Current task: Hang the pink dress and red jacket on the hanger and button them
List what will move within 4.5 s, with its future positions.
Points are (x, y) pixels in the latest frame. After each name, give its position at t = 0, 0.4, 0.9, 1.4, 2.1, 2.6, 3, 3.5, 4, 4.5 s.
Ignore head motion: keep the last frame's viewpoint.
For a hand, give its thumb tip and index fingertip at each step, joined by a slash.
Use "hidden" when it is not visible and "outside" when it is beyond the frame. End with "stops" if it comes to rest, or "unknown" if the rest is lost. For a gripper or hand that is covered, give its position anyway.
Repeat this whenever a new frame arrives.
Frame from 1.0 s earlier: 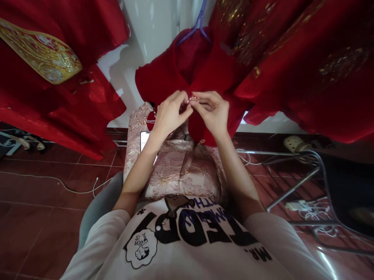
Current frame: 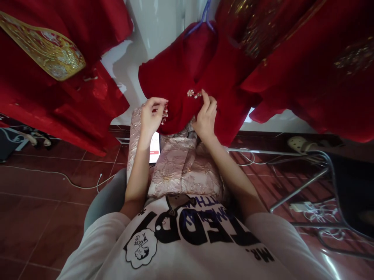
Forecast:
left hand: (161, 105)/(166, 103) (165, 116)/(167, 111) (168, 116)/(170, 108) (166, 109)/(169, 108) (168, 111)/(170, 106) (169, 109)/(167, 108) (167, 108)/(162, 106) (160, 115)/(160, 110) (163, 128)/(165, 122) (173, 132)/(171, 131)
right hand: (194, 115)/(201, 93) (214, 111)/(218, 97) (185, 109)/(193, 106) (176, 112)/(182, 108) (174, 109)/(175, 103) (175, 108)/(176, 103) (175, 108)/(175, 104) (183, 116)/(181, 114) (185, 132)/(184, 129) (189, 127)/(192, 121)

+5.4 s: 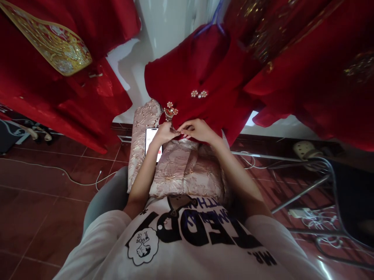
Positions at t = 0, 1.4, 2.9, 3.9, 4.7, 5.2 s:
left hand: (179, 134)/(177, 132) (177, 130)/(179, 129) (182, 134)/(178, 134) (178, 129)/(177, 130) (172, 108)/(175, 108) (182, 112)/(177, 113)
right hand: (181, 133)/(178, 133) (186, 128)/(180, 123) (185, 132)/(184, 131) (183, 132)/(184, 132) (193, 140)/(193, 140) (194, 143)/(193, 141)

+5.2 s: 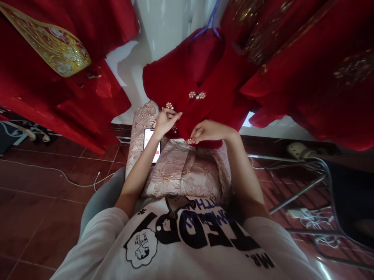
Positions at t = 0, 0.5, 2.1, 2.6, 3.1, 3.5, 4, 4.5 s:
red jacket with pearl buttons: (197, 90) (202, 87) (203, 66) (201, 82) (200, 100) stops
pink brocade dress: (180, 163) (180, 163) (180, 163) (181, 156) (183, 147) stops
left hand: (180, 113)/(175, 113) (198, 98)/(201, 92) (184, 68)/(168, 69) unknown
right hand: (192, 143)/(191, 142) (195, 143)/(191, 139) (205, 81)/(212, 75) unknown

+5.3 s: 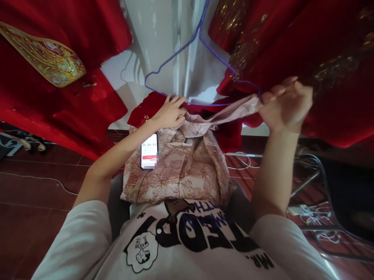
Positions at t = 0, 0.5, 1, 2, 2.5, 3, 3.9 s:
left hand: (182, 116)/(182, 119) (181, 119)/(182, 121) (182, 119)/(186, 121) (139, 89)/(138, 76) unknown
right hand: (291, 85)/(288, 85) (318, 80)/(301, 91) (287, 56)/(280, 61) (233, 73)/(230, 71) (234, 73)/(232, 71) (235, 80)/(235, 70) (231, 78)/(229, 72)

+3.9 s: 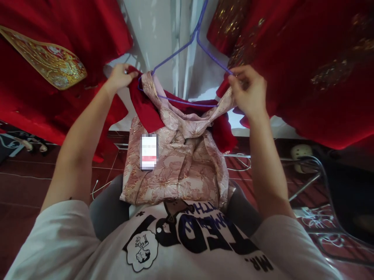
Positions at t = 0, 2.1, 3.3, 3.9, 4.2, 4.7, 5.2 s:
red jacket with pearl buttons: (187, 107) (193, 87) (192, 87) (192, 90) (192, 90) (190, 95) (189, 95)
pink brocade dress: (178, 152) (178, 167) stops
left hand: (136, 75)/(138, 77) (172, 78)/(167, 84) (189, 84)/(185, 88) (189, 100)/(190, 97) (188, 104)/(188, 100) (187, 107)/(191, 102) (190, 110)/(192, 107)
right hand: (229, 80)/(227, 75) (271, 78)/(273, 83) (195, 116)/(207, 94) (194, 102)/(199, 106) (185, 112)/(190, 105) (192, 105)/(192, 96) (192, 107)/(194, 98)

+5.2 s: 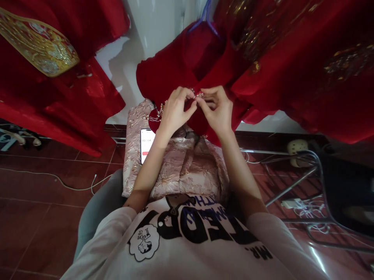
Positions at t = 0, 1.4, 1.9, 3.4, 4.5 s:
left hand: (193, 101)/(194, 99) (184, 100)/(193, 97) (190, 103)/(194, 101) (167, 106)/(169, 108) (167, 109)/(165, 98)
right hand: (195, 99)/(198, 89) (188, 113)/(198, 80) (194, 108)/(202, 82) (177, 112)/(175, 110) (175, 108)/(173, 106)

